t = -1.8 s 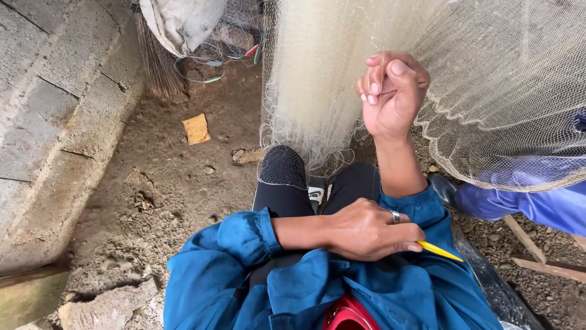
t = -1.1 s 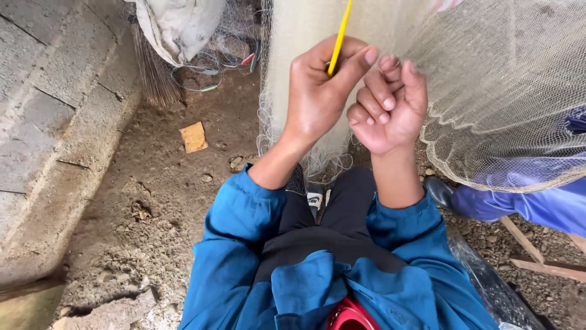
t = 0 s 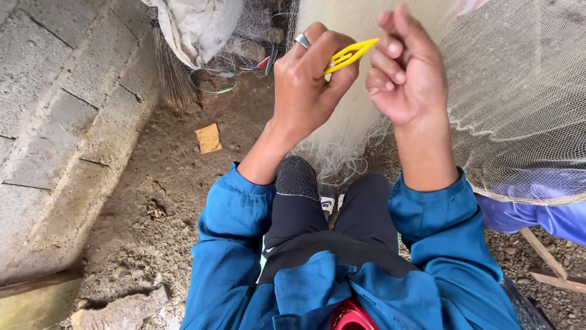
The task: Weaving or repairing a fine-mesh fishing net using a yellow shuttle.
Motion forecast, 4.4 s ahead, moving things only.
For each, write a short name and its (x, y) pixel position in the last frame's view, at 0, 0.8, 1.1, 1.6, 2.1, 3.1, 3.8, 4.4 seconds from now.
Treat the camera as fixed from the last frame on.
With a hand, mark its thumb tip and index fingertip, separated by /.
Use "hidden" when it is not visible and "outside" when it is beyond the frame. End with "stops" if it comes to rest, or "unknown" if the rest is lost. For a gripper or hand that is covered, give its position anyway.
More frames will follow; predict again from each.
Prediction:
yellow netting shuttle: (324, 72) (273, 59) (258, 47) (271, 43) (343, 62) (359, 67) (353, 63) (320, 129)
cream fine-mesh fishing net: (357, 87) (329, 69) (327, 53) (333, 65) (361, 90) (368, 103) (372, 98) (370, 66)
left hand: (352, 62)/(353, 50) (317, 70)/(309, 71) (300, 54)/(292, 55) (312, 41)/(306, 48) (379, 53)/(372, 53) (390, 58)/(383, 45) (382, 59)/(381, 48) (341, 118)/(339, 78)
right hand: (408, 13)/(388, 20) (364, 45)/(338, 47) (339, 73)/(349, 60) (373, 57)/(369, 31) (424, 52)/(467, 2) (420, 41)/outside (418, 62)/(438, 15) (429, 78)/(467, 30)

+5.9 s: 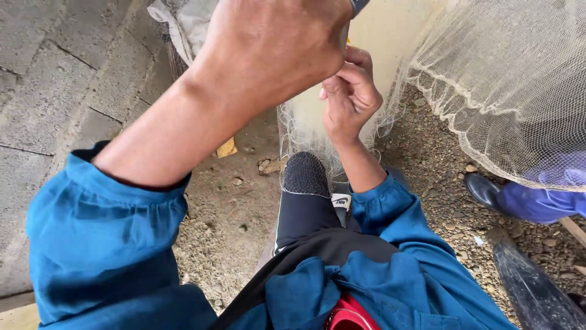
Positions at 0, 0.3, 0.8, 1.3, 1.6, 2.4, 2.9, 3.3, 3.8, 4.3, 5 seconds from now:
yellow netting shuttle: (348, 40) (335, 43) (363, 51) (451, 226) (441, 225) (291, 62) (299, 50) (304, 43) (357, 46) (362, 56) (311, 50)
cream fine-mesh fishing net: (380, 46) (378, 46) (304, 20) (314, 55) (317, 54) (327, 31) (333, 28) (332, 31) (301, 13) (327, 129) (341, 31)
left hand: (322, 7)/(308, 27) (310, 11)/(305, 20) (388, 89)/(396, 87) (463, 234)/(470, 235) (447, 237)/(470, 236) (305, 64)/(320, 37) (312, 55)/(335, 35) (317, 58)/(336, 41) (368, 48)/(359, 42) (372, 57)/(388, 39) (334, 72)/(339, 67)
right hand: (325, 74)/(328, 70) (321, 72)/(327, 66) (339, 74)/(337, 74) (363, 69)/(361, 58) (389, 58)/(367, 64) (375, 50)/(370, 47) (372, 55)/(376, 51) (367, 60)/(365, 64) (357, 63)/(354, 72) (373, 53)/(371, 55) (376, 48)/(376, 46)

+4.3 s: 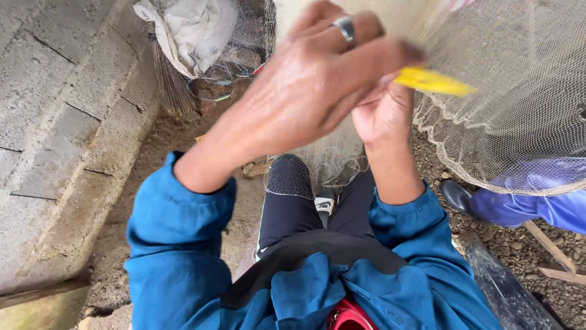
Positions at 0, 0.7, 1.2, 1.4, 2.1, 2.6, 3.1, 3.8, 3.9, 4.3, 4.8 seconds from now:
yellow netting shuttle: (385, 72) (326, 60) (360, 221) (362, 223) (422, 268) (313, 71) (320, 70) (324, 63) (322, 67) (329, 68) (323, 78)
cream fine-mesh fishing net: (334, 138) (353, 41) (325, 66) (323, 68) (327, 68) (335, 43) (332, 43) (332, 36) (332, 36) (335, 37) (330, 51)
left hand: (394, 73)/(412, 57) (347, 82)/(352, 78) (375, 230)/(371, 228) (372, 238)/(377, 232) (423, 279)/(457, 277) (323, 66)/(348, 54) (335, 78)/(348, 59) (354, 64)/(364, 54) (350, 69)/(360, 57) (363, 73)/(370, 66) (328, 78)/(335, 70)
right hand: (384, 65)/(381, 66) (386, 60)/(387, 58) (376, 68)/(379, 66) (377, 71)/(379, 71) (373, 71)/(373, 67) (405, 58)/(384, 73) (400, 61)/(372, 78) (403, 68)/(373, 80) (405, 71)/(373, 86) (398, 81)/(366, 90) (392, 82)/(362, 94)

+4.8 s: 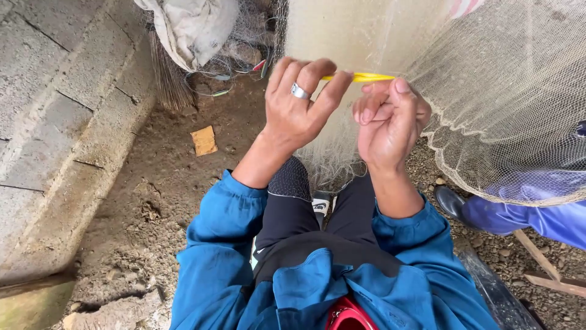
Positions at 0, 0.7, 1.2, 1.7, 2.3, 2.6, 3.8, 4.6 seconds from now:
yellow netting shuttle: (335, 77) (393, 187) (309, 117) (282, 76) (309, 86) (316, 88) (366, 75) (362, 187)
cream fine-mesh fishing net: (343, 50) (330, 64) (301, 59) (329, 56) (336, 55) (337, 55) (365, 18) (337, 72)
left hand: (340, 77)/(348, 69) (411, 186)/(414, 185) (330, 117)/(330, 119) (302, 71)/(313, 64) (323, 88)/(332, 73) (324, 88)/(333, 78) (370, 80)/(386, 58) (377, 218)/(374, 217)
right hand: (404, 85)/(373, 96) (399, 73)/(376, 71) (346, 74)/(332, 80) (385, 74)/(354, 82) (404, 79)/(372, 84) (409, 80)/(373, 78) (390, 75)/(375, 87) (389, 90)/(381, 78)

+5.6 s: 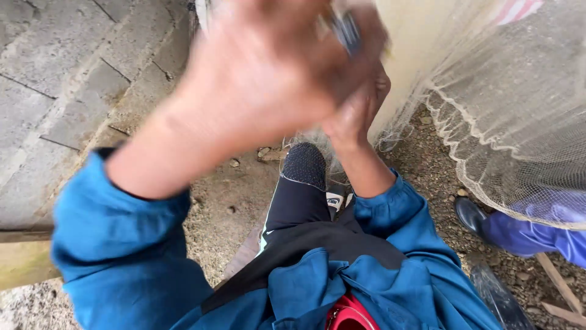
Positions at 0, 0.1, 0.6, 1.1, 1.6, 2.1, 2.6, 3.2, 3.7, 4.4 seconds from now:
yellow netting shuttle: (353, 27) hidden hidden hidden (349, 45) (363, 222) (376, 236) (364, 237) (346, 214) (343, 191)
cream fine-mesh fishing net: (398, 50) (383, 49) (373, 49) (381, 49) (390, 46) (347, 46) (357, 68) (365, 69) (372, 66) (367, 70)
right hand: (357, 53)/(345, 70) (348, 48)/(333, 55) (346, 46)/(330, 47) (348, 46)/(330, 49) (370, 53)/(344, 62) (380, 63)/(361, 62) (396, 67)/(393, 73) (416, 55)/(439, 33) (417, 57)/(431, 50) (430, 31)/(430, 25)

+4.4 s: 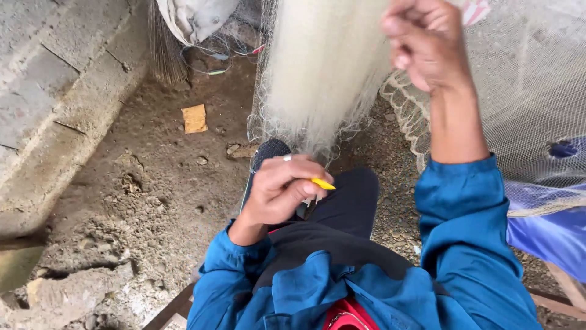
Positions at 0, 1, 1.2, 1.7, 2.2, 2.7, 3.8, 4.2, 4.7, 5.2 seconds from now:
yellow netting shuttle: (306, 180) (271, 139) (312, 118) (445, 85) (482, 68) (476, 67) (398, 71) (400, 90) (422, 58) (374, 75)
cream fine-mesh fishing net: (330, 60) (332, 75) (350, 77) (374, 68) (403, 60) (390, 62) (386, 46) (380, 56) (370, 56) (374, 38)
left hand: (321, 185)/(325, 179) (286, 140)/(289, 132) (327, 122)/(333, 113) (484, 92)/(506, 67) (528, 77)/(539, 65) (517, 78)/(527, 66) (438, 75)/(443, 71) (438, 87)/(443, 81) (460, 63)/(468, 52) (410, 73)/(412, 72)
right hand: (387, 22)/(387, 15) (531, 25)/(517, 17) outside outside outside (522, 66)/(529, 63) (477, 53)/(481, 51) (493, 66)/(491, 67) (484, 62)/(487, 60) (461, 41)/(453, 39)

